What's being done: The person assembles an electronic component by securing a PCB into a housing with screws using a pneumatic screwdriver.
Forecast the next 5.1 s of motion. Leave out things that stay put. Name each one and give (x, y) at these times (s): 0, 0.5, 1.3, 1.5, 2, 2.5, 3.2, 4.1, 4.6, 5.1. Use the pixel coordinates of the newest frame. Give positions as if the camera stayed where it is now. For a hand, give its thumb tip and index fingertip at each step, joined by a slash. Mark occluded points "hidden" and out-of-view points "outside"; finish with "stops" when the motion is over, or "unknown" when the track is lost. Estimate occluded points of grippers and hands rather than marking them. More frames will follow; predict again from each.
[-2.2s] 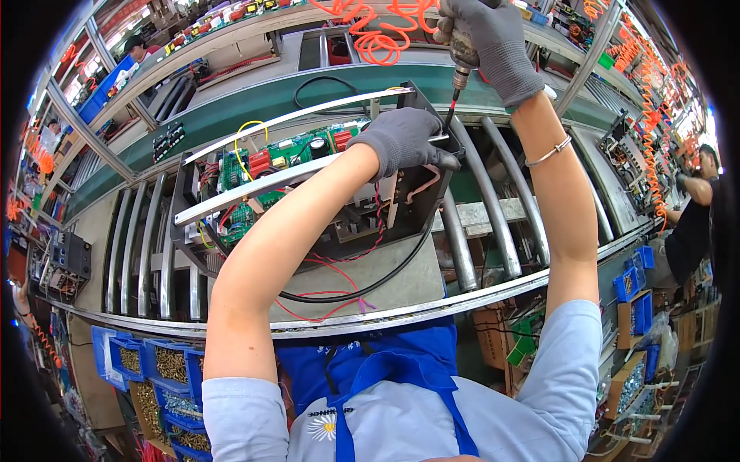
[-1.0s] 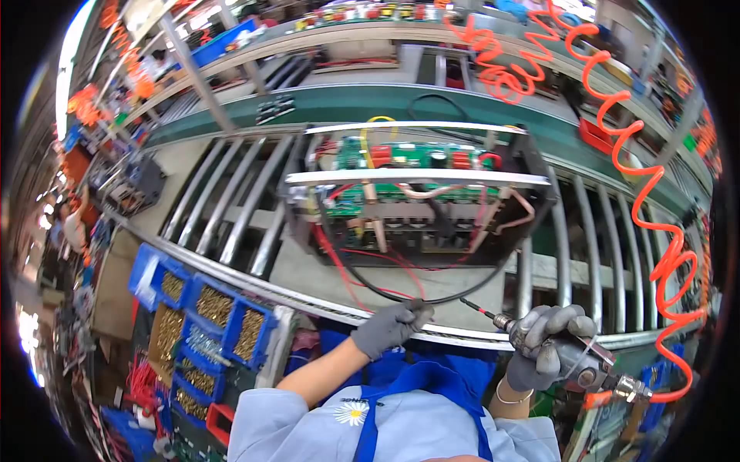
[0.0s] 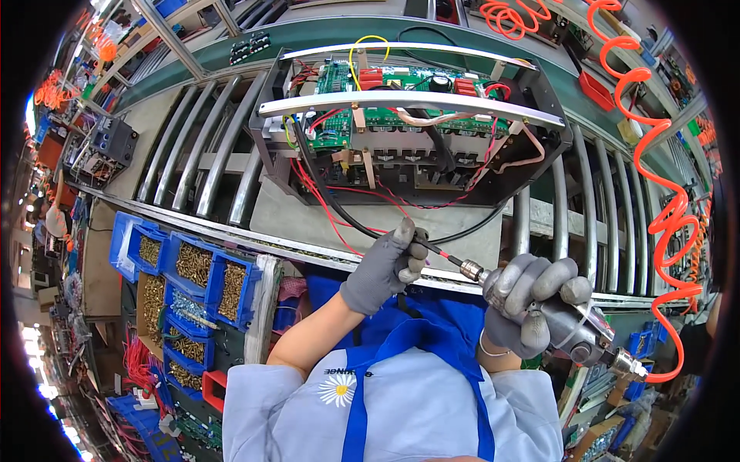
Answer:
pneumatic screwdriver: (555, 315) (573, 327) (602, 356) (605, 348) (502, 160) (413, 76) outside outside (212, 6) (280, 36)
black housing with circuit board and silver rails: (410, 129) (410, 129) (410, 129) (410, 129) (410, 129) (410, 129) (410, 129) (418, 112) (426, 117) (405, 129)
yellow ground wire: (362, 42) (362, 42) (382, 29) (385, 21) (321, 134) (330, 123) (337, 81) stops
left hand: (401, 221)/(424, 240) (428, 217)/(445, 237) (360, 28)/(369, 24) (375, 39)/(389, 36) (301, 124)/(309, 117) (304, 118)/(312, 117) (272, 111)/(249, 98) (301, 105)/(296, 98) (304, 105)/(300, 99) (364, 158)/(298, 83)
right hand: (538, 338)/(577, 287) (564, 329)/(600, 294) (590, 357)/(628, 338) (598, 352)/(632, 332) (461, 137)/(504, 41) (354, 63)/outside outside outside outside/(187, 4) (247, 105)/(228, 74)

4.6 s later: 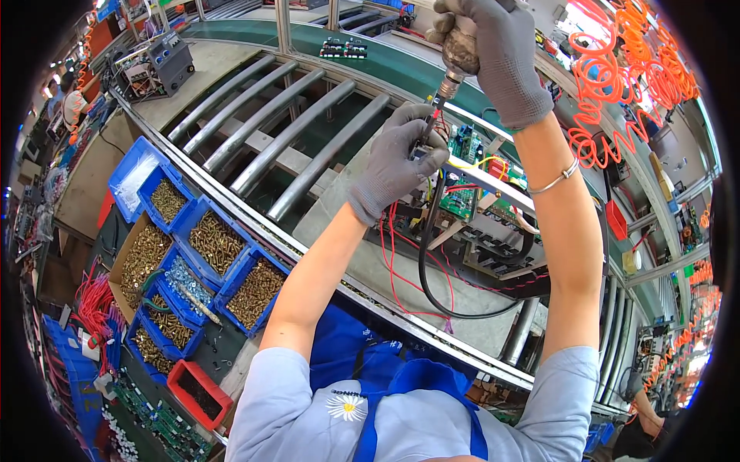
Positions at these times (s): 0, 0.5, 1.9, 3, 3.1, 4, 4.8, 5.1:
pneumatic screwdriver: (468, 29) (579, 164) (510, 366) (555, 354) (555, 352) (553, 353) (549, 362) (492, 332)
black housing with circuit board and silver rails: (483, 199) (463, 201) stops
left hand: (442, 159)/(437, 149) (516, 249)/(499, 161) (173, 269)/(174, 264) (490, 192)/(501, 181) (580, 213)/(579, 208) (566, 230)/(574, 233) (552, 152)/(564, 153) (486, 112)/(501, 111)
right hand: outside/(445, 1) (511, 178)/(521, 144) (536, 374)/(483, 338) (566, 361)/(566, 316) (566, 360)/(566, 315) (576, 354)/(560, 321) (578, 366)/(550, 328) (505, 343)/(492, 280)

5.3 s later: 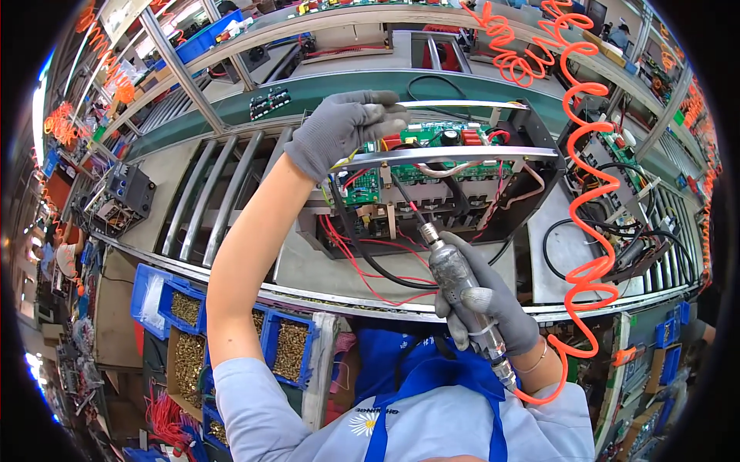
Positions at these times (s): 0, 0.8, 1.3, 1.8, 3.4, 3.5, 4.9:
pneumatic screwdriver: (462, 291) (432, 286) (414, 285) (412, 290) (376, 298) (375, 298) (563, 367)
black housing with circuit board and silver rails: (430, 179) (412, 177) (405, 178) (421, 182) (415, 176) (416, 177) (404, 175)
left hand: (374, 106)/(391, 100) (346, 139)/(356, 137) (346, 149)/(358, 147) (367, 157)/(377, 151) (348, 147)/(358, 143) (348, 148)/(358, 144) (335, 150)/(343, 145)
right hand: (468, 296)/(446, 241) (427, 291)/(422, 233) (410, 295)/(413, 232) (410, 298)/(413, 239) (373, 282)/(371, 239) (374, 280)/(365, 243) (591, 337)/(573, 331)

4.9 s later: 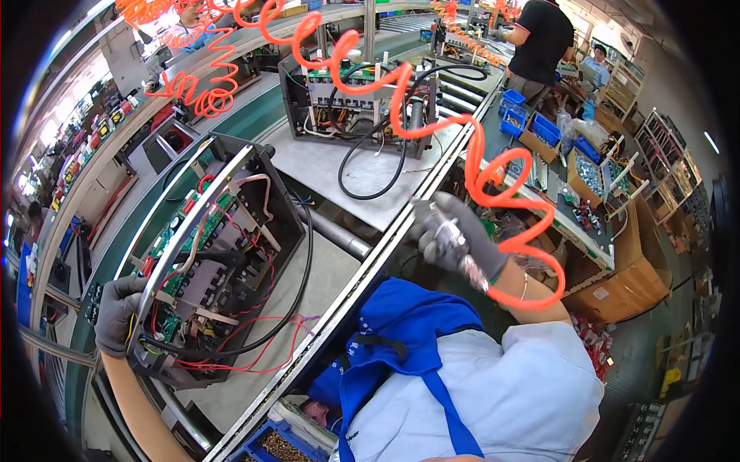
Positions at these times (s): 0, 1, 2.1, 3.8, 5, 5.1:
pneumatic screwdriver: (449, 237) (454, 222) (409, 242) hidden (432, 210) (431, 211)
black housing with circuit board and silver rails: (214, 260) (201, 277) (129, 369) (111, 412) (116, 394) (116, 394)
beige pallet board: (272, 323) (269, 323) (197, 384) (163, 412) hidden hidden
left hand: (144, 297)/(148, 288) (272, 154)/(262, 146) (136, 299)/(126, 289) unknown
right hand: (439, 197)/(421, 211) (447, 227)/(438, 225) (392, 232)/(382, 245) (364, 242)/(363, 222) (435, 217)/(436, 193) (432, 217)/(435, 195)

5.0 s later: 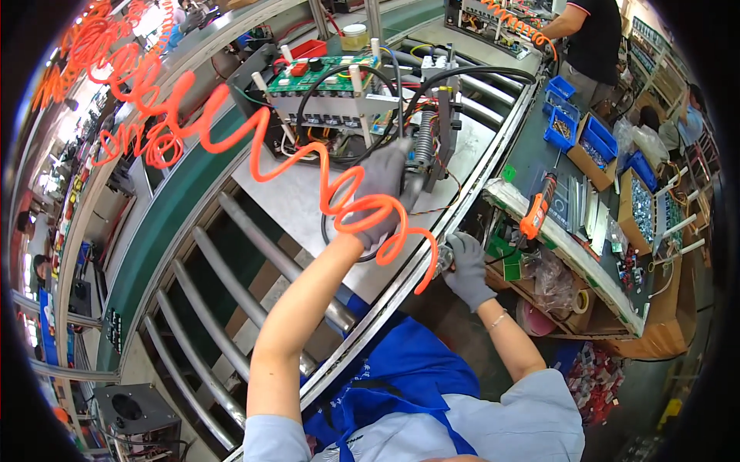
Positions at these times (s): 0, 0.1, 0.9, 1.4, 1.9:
pneumatic screwdriver: (443, 256) (441, 256) (487, 273) (521, 191) (473, 199)
black housing with white posts and control panel: (347, 113) (347, 112) (326, 131) (253, 207) (198, 313)
light gray pallet board: (335, 202) (335, 202) (320, 209) (291, 279) (248, 333)
left hand: (418, 179)/(411, 142) (453, 154)/(424, 126) (423, 167)/(399, 148) (329, 278)/(296, 259) (239, 378)/(212, 375)
right hand: (446, 265)/(449, 236) (443, 262)/(448, 236) (468, 275)/(478, 264) (506, 183)/(516, 183) (457, 202)/(466, 195)

